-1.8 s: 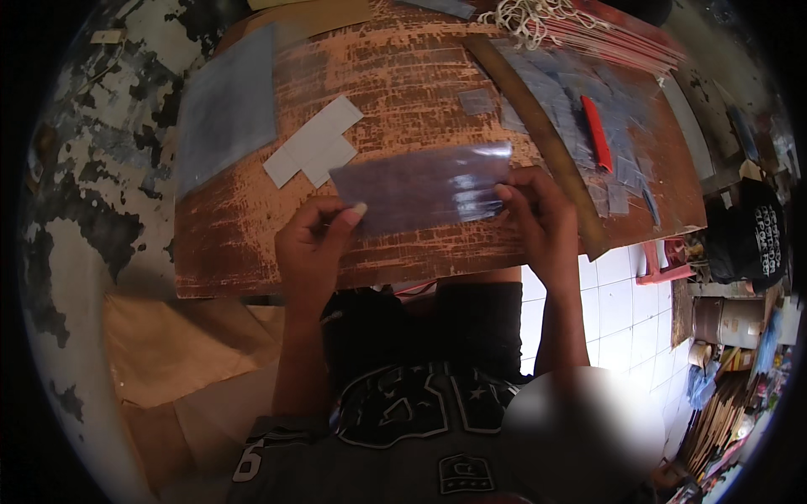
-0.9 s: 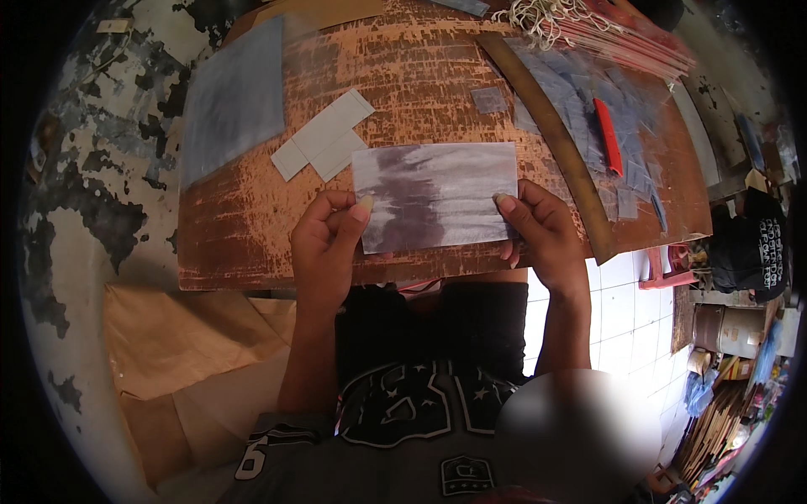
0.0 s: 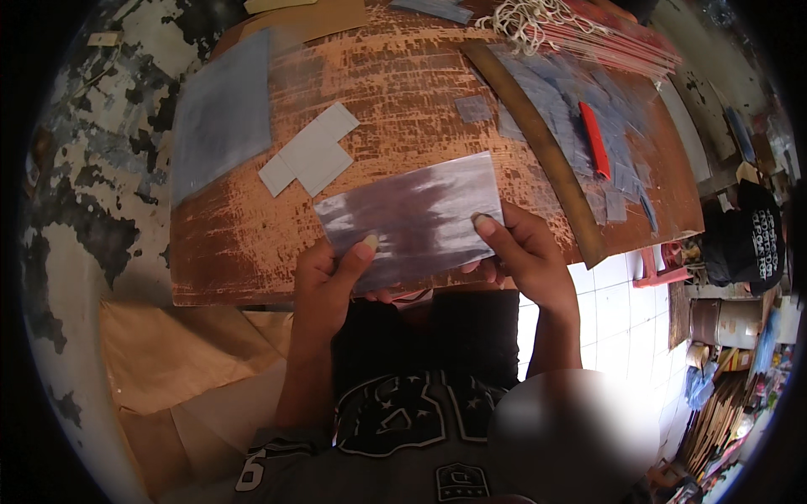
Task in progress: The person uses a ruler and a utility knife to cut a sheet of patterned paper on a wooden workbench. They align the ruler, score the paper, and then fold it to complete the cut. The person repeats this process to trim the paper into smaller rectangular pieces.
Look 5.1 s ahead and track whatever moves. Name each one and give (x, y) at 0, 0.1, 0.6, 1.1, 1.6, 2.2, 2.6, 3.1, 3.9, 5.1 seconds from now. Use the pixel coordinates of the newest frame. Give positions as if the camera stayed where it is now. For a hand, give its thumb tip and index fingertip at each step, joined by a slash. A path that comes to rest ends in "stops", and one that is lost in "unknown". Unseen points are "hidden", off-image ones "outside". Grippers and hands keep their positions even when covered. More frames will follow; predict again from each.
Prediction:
small rectangular stack of translucent plastic sheets: (414, 222) (412, 221) (414, 225) (419, 229) (423, 225) (432, 227) (425, 208) (431, 173) (422, 98) (436, 185)
left hand: (365, 242)/(377, 241) (365, 242)/(373, 238) (371, 247)/(378, 244) (377, 251)/(383, 247) (365, 243)/(366, 251) (358, 249)/(373, 243) (353, 235)/(358, 242) (432, 319)/(430, 306) (501, 364)/(506, 335) (472, 470)/(507, 471)
right hand: (483, 219)/(463, 224) (478, 221)/(461, 222) (473, 229)/(462, 225) (475, 230)/(466, 229) (480, 226)/(467, 223) (493, 220)/(475, 224) (489, 215)/(469, 218) (496, 189)/(472, 199) (509, 143)/(475, 156) (492, 200)/(473, 205)

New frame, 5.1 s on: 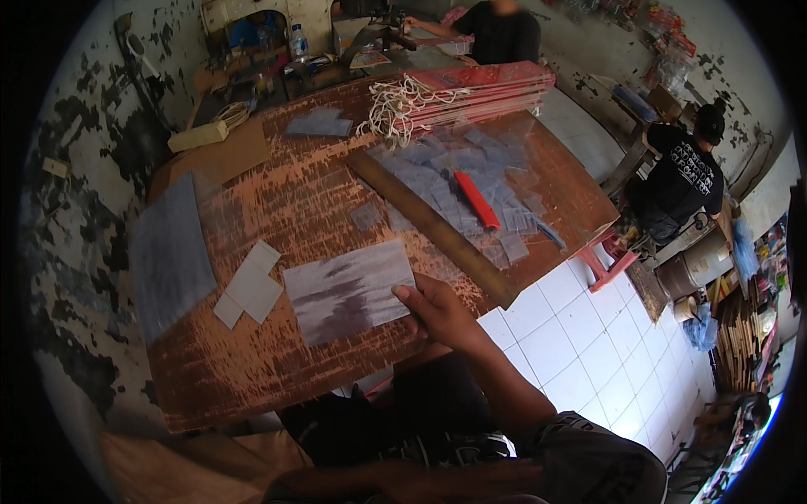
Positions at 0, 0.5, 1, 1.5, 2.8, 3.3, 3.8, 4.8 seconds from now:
left hand: (470, 503)/(505, 495) (475, 484)/(494, 455) (435, 503)/(479, 467) (443, 486)/(449, 477) (440, 468)/(444, 473) (441, 466)/(433, 474) (445, 473)/(438, 478) (307, 343)/(282, 310)

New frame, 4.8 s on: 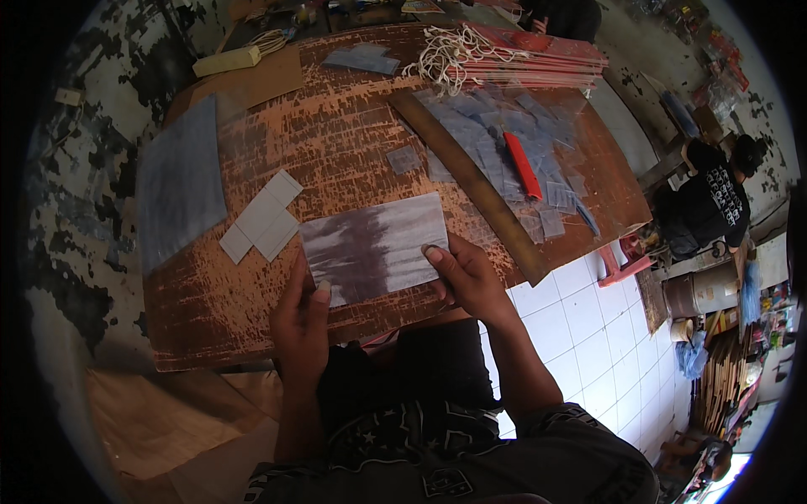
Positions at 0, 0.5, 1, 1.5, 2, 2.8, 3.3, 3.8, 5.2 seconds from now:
left hand: (320, 288)/(297, 249) (320, 288)/(295, 246) (324, 290)/(301, 248) (324, 288)/(302, 249) (323, 289)/(303, 251) (329, 290)/(309, 251) (331, 288)/(309, 247) (328, 279)/(309, 241) (334, 277)/(314, 237)
right hand: (431, 250)/(416, 257) (430, 251)/(416, 255) (428, 251)/(415, 254) (428, 254)/(414, 254) (428, 255)/(416, 257) (431, 252)/(422, 252) (432, 249)/(421, 248) (427, 239)/(415, 239) (428, 239)/(420, 239)

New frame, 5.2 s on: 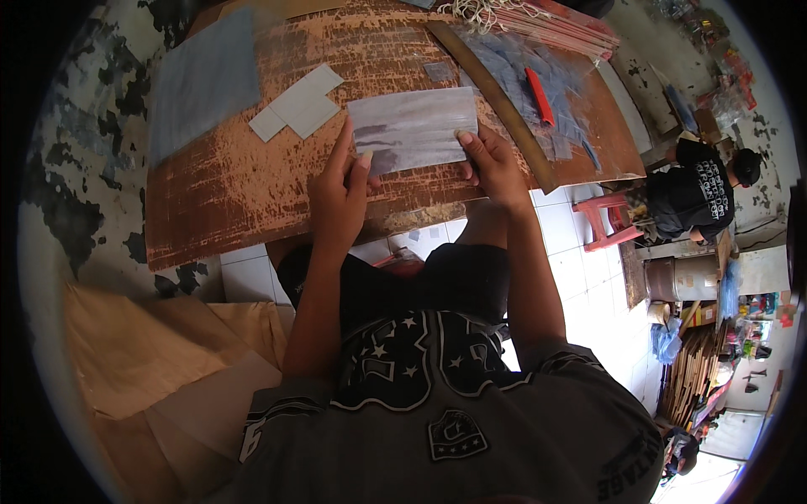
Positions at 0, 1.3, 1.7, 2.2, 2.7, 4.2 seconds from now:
left hand: (367, 157)/(352, 120) (353, 172)/(332, 139) (355, 177)/(335, 141) (361, 176)/(341, 141) (354, 178)/(332, 142) (358, 170)/(339, 134)
right hand: (461, 133)/(450, 137) (460, 150)/(468, 111) stops

